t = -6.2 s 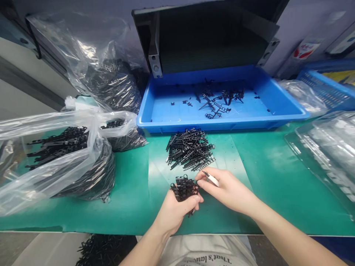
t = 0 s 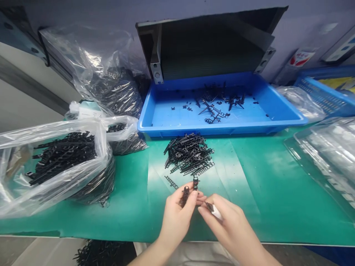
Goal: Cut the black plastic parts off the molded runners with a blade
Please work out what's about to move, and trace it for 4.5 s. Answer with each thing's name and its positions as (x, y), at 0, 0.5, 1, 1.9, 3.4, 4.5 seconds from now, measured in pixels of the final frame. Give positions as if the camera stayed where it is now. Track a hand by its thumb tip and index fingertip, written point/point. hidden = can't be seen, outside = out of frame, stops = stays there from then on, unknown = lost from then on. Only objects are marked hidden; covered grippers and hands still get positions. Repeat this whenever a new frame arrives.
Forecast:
white-handled craft knife: (215, 211) (224, 197) (211, 201) (205, 205) (206, 201) (203, 207)
bunch of black plastic parts: (185, 196) (189, 200) (185, 196) (186, 199) (157, 189) (180, 199)
black ribbed plastic strip: (196, 185) (199, 211) (198, 194) (198, 197) hidden hidden
black ribbed plastic strip: (171, 182) (171, 182) (171, 182) (171, 182) (192, 193) (194, 199)
left hand: (197, 190)/(198, 186) (200, 199)/(209, 206) (199, 194)/(199, 192) (199, 197)/(200, 199) (166, 181)/(169, 182) (196, 202)/(194, 207)
right hand: (203, 205)/(203, 211) (207, 197)/(207, 203) (213, 203)/(199, 192) (208, 204)/(195, 193) (202, 204)/(203, 201) (204, 208)/(192, 194)

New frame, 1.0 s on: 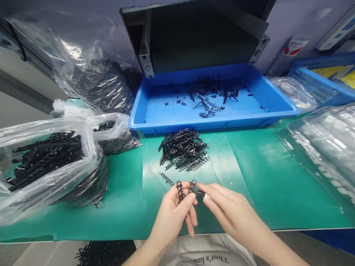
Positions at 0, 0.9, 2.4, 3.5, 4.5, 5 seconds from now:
white-handled craft knife: (206, 196) (200, 199) (202, 196) (198, 202) (195, 175) (205, 169)
bunch of black plastic parts: (180, 192) (182, 195) (151, 187) (175, 195) (167, 185) (159, 187)
black ribbed plastic strip: (167, 179) (167, 179) (187, 189) (188, 195) hidden hidden
left hand: (194, 190)/(194, 187) (194, 192)/(196, 194) (161, 178)/(163, 179) (191, 198)/(189, 202) (175, 182)/(173, 187) (171, 180)/(171, 184)
right hand: (207, 198)/(193, 187) (203, 199)/(190, 189) (198, 198)/(199, 195) (199, 202)/(187, 190) (189, 178)/(188, 168) (199, 170)/(195, 169)

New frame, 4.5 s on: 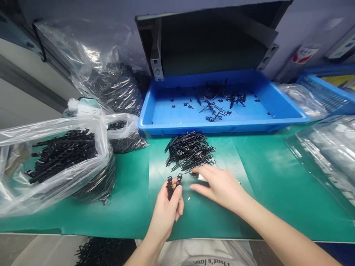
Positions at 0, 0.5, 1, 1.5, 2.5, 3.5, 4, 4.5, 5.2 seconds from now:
white-handled craft knife: (201, 177) (212, 172) (217, 183) (208, 199) (204, 194) (215, 183) (207, 198) (206, 200) (214, 174)
bunch of black plastic parts: (173, 186) (166, 187) (184, 193) (184, 194) (182, 193) (186, 192) (184, 192) (184, 194) (178, 192)
left hand: (182, 183)/(180, 188) (178, 181)/(177, 185) (201, 193)/(199, 193) (202, 194)/(198, 201) (195, 189)/(192, 201) (205, 194)/(197, 190) (203, 194)/(196, 193) (203, 195)/(197, 197) (194, 189)/(190, 189)
right hand: (195, 180)/(194, 170) (205, 173)/(201, 172) (210, 186)/(200, 177) (208, 199)/(195, 187) (205, 193)/(196, 182) (206, 185)/(199, 179) (209, 198)/(196, 188) (208, 201)/(194, 190) (210, 175)/(206, 168)

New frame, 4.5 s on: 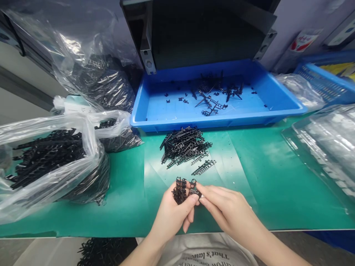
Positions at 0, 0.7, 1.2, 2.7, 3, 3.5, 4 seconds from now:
white-handled craft knife: (201, 197) (211, 169) (217, 171) (205, 195) (204, 192) (216, 163) (218, 192)
bunch of black plastic parts: (180, 191) (173, 190) (169, 182) (182, 192) (182, 191) (177, 189) (187, 192)
black ribbed plastic strip: hidden hidden hidden (207, 168) (207, 168) (203, 169) (204, 196)
left hand: (199, 191)/(193, 194) (189, 186)/(186, 186) (185, 182)/(180, 186) (200, 192)/(195, 192) (199, 188)/(194, 193) (189, 184)/(190, 195) (204, 196)/(196, 194)
right hand: (203, 197)/(189, 187) (207, 171)/(202, 164) (209, 172)/(204, 174) (208, 197)/(194, 184) (206, 193)/(196, 178) (212, 164)/(207, 163) (208, 191)/(204, 197)

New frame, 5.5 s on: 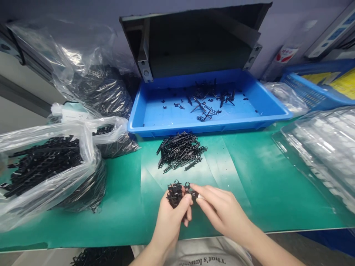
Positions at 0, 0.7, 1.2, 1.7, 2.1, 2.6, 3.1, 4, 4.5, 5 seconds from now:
white-handled craft knife: (200, 197) (208, 173) (207, 182) (207, 196) (205, 200) (205, 198) (203, 195) (204, 204) stops
bunch of black plastic parts: (175, 194) (165, 185) (183, 193) (178, 193) (179, 194) (179, 194) (178, 195) (184, 203) stops
black ribbed plastic strip: hidden (197, 184) (196, 203) (195, 192) (197, 192) (197, 192) (195, 191) (195, 196) stops
left hand: (190, 189)/(188, 202) (178, 180)/(176, 180) (201, 195)/(197, 194) (198, 194)/(194, 192) (197, 196)/(192, 190) (197, 196)/(194, 191) (196, 194)/(192, 191) (194, 196)/(193, 193) (196, 195)/(194, 193) (196, 198)/(194, 196)
right hand: (198, 195)/(189, 183) (204, 175)/(202, 177) (196, 181)/(195, 186) (208, 198)/(193, 189) (205, 202)/(194, 191) (207, 198)/(195, 189) (205, 197)/(193, 187) (206, 208)/(191, 191) (208, 212)/(191, 193) (208, 210)/(190, 194)

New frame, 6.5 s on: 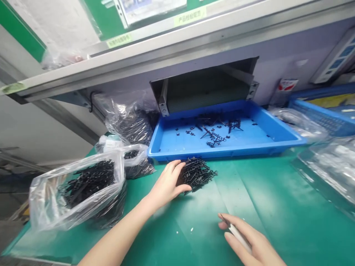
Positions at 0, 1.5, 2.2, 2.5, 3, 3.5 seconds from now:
white-handled craft knife: (237, 235) (217, 234) (213, 234) (219, 228) (224, 229) (228, 229)
black plastic part with ring end: hidden (206, 222) (204, 221) (184, 197) (185, 187) (195, 205)
left hand: (190, 187)/(187, 168) (208, 224)/(207, 223) (207, 222)/(205, 229) (185, 198)/(186, 200) (179, 181)/(185, 181) (194, 206)/(201, 212)
right hand: (226, 232)/(217, 218) (217, 235)/(203, 218) (215, 236)/(202, 217) (218, 233)/(208, 212) (217, 226)/(206, 210) (212, 221)/(205, 210)

